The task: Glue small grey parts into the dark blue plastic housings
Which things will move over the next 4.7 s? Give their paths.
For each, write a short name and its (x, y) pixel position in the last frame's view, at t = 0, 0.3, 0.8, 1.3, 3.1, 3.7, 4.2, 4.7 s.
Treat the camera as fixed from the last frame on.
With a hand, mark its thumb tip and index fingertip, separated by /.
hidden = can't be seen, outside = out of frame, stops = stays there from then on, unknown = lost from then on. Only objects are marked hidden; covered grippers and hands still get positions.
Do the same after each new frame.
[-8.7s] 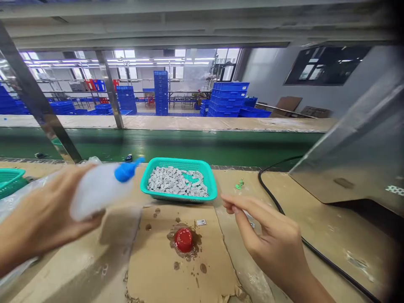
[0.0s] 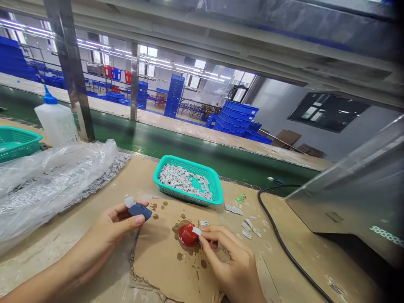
dark blue plastic housing: (138, 210) (138, 209) (162, 194) (164, 218) (189, 264) (170, 228) (159, 207) (154, 145)
small grey plastic part: (197, 231) (196, 231) (201, 222) (196, 226) (191, 268) (173, 225) (162, 200) hidden
left hand: (145, 212)/(146, 204) (144, 212)/(146, 203) (167, 198)/(165, 190) (166, 225)/(166, 217) (195, 272)/(190, 240) (188, 271)/(192, 238) (164, 200)/(173, 198) (157, 149)/(158, 145)
right hand: (206, 236)/(201, 242) (205, 237)/(201, 242) (213, 225)/(210, 229) (210, 230)/(205, 234) unknown

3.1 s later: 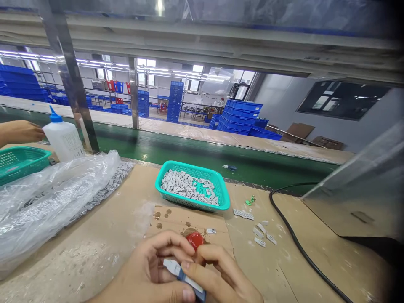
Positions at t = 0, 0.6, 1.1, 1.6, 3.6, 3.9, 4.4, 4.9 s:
dark blue plastic housing: (186, 280) (167, 239) (156, 217) (154, 152) (122, 146) stops
dark blue plastic housing: (230, 167) (230, 167) (230, 167) (230, 167) (200, 237) (202, 251) (174, 205) (181, 209)
small grey plastic part: (191, 284) (171, 236) (160, 209) hidden hidden hidden hidden hidden
left hand: (195, 289)/(190, 251) (187, 287)/(192, 249) (162, 209)/(172, 206) (158, 155)/(158, 152) (225, 259)/(217, 250) (220, 263)/(217, 262) (176, 211)/(180, 204) (183, 215)/(186, 202)

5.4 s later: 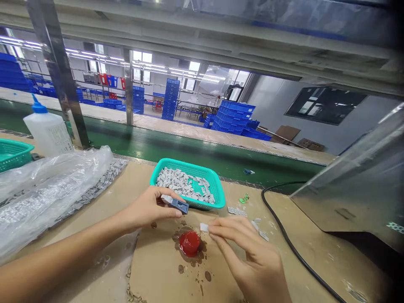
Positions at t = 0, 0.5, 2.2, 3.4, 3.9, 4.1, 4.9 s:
dark blue plastic housing: (177, 204) (188, 228) (131, 153) stops
dark blue plastic housing: (249, 172) (249, 172) (249, 172) (161, 183) (161, 197) (166, 209) (171, 200)
small grey plastic part: hidden hidden hidden hidden (185, 219) (191, 235) (196, 238)
left hand: (183, 213)/(183, 206) (195, 240)/(194, 232) (204, 148)/(203, 146) (176, 202)/(167, 192) (194, 230)/(186, 200) (202, 238)/(192, 212) (174, 201)/(180, 192)
right hand: (212, 231)/(203, 233) (214, 235)/(207, 235) (205, 195)/(192, 190) (176, 200)/(166, 200) (203, 222)/(183, 228) (207, 239)/(192, 244) (208, 242)/(202, 249)

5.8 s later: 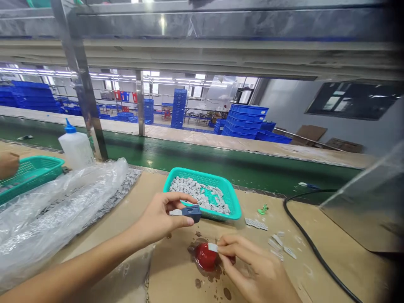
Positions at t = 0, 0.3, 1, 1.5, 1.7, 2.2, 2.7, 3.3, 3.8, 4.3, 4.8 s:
dark blue plastic housing: (188, 213) (191, 213) (207, 248) (210, 264) (208, 268) (211, 271) (215, 238) (203, 217) (162, 175) (158, 163) (146, 166)
dark blue plastic housing: (308, 186) (308, 186) (308, 186) (308, 186) (308, 186) (308, 186) (308, 186) (308, 186) (308, 186) (308, 186) (257, 187)
small grey plastic part: (213, 247) (222, 243) (223, 249) (223, 263) (223, 268) (226, 270) (231, 241) (199, 223) hidden hidden hidden
left hand: (195, 224)/(197, 205) (200, 223)/(203, 209) (212, 254)/(219, 225) (222, 274)/(232, 261) (227, 286)/(226, 267) (224, 281)/(229, 270) (225, 239)/(221, 209) (204, 206)/(222, 220) (163, 167)/(169, 178) (164, 165)/(160, 163) (233, 166)/(232, 164)
right hand: (228, 250)/(224, 258) (235, 255)/(229, 256) (237, 258)/(230, 262) (241, 275)/(227, 276) (242, 282)/(227, 277) (229, 286)/(227, 277) (241, 263)/(234, 250) (215, 251)/(215, 235) (230, 199)/(221, 197) (206, 201)/(206, 203) (217, 199)/(207, 196)

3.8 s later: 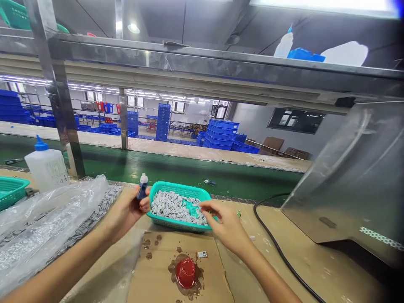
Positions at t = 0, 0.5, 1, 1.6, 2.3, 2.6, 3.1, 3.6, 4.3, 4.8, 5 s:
dark blue plastic housing: (143, 189) (140, 175) (128, 179) (128, 179) (128, 179) (128, 179) (128, 179) (128, 179) hidden hidden hidden
dark blue plastic housing: (210, 182) (210, 182) (196, 189) (174, 200) (181, 229) (166, 208) (174, 217) (177, 221) (191, 246) (173, 213) (159, 194)
small grey plastic part: hidden hidden hidden hidden (197, 250) (189, 266) (190, 261) (194, 255) (199, 247) hidden hidden
left hand: (141, 182)/(147, 193) (146, 178)/(142, 175) (210, 176)/(209, 174) (188, 202)/(183, 190) (190, 234)/(193, 227) (173, 212)/(176, 202) (182, 221)/(177, 219) (184, 228)/(184, 219) (200, 255)/(196, 251) (176, 208)/(179, 205) (161, 190)/(165, 181)
right hand: (204, 208)/(197, 207) (186, 212)/(186, 214) (195, 209)/(186, 207) (194, 216)/(185, 208) (207, 257)/(200, 259) (197, 268)/(190, 273) (198, 266)/(191, 268) (202, 258)/(197, 262) (207, 257)/(199, 256) (208, 258)/(200, 232) (206, 218)/(196, 219)

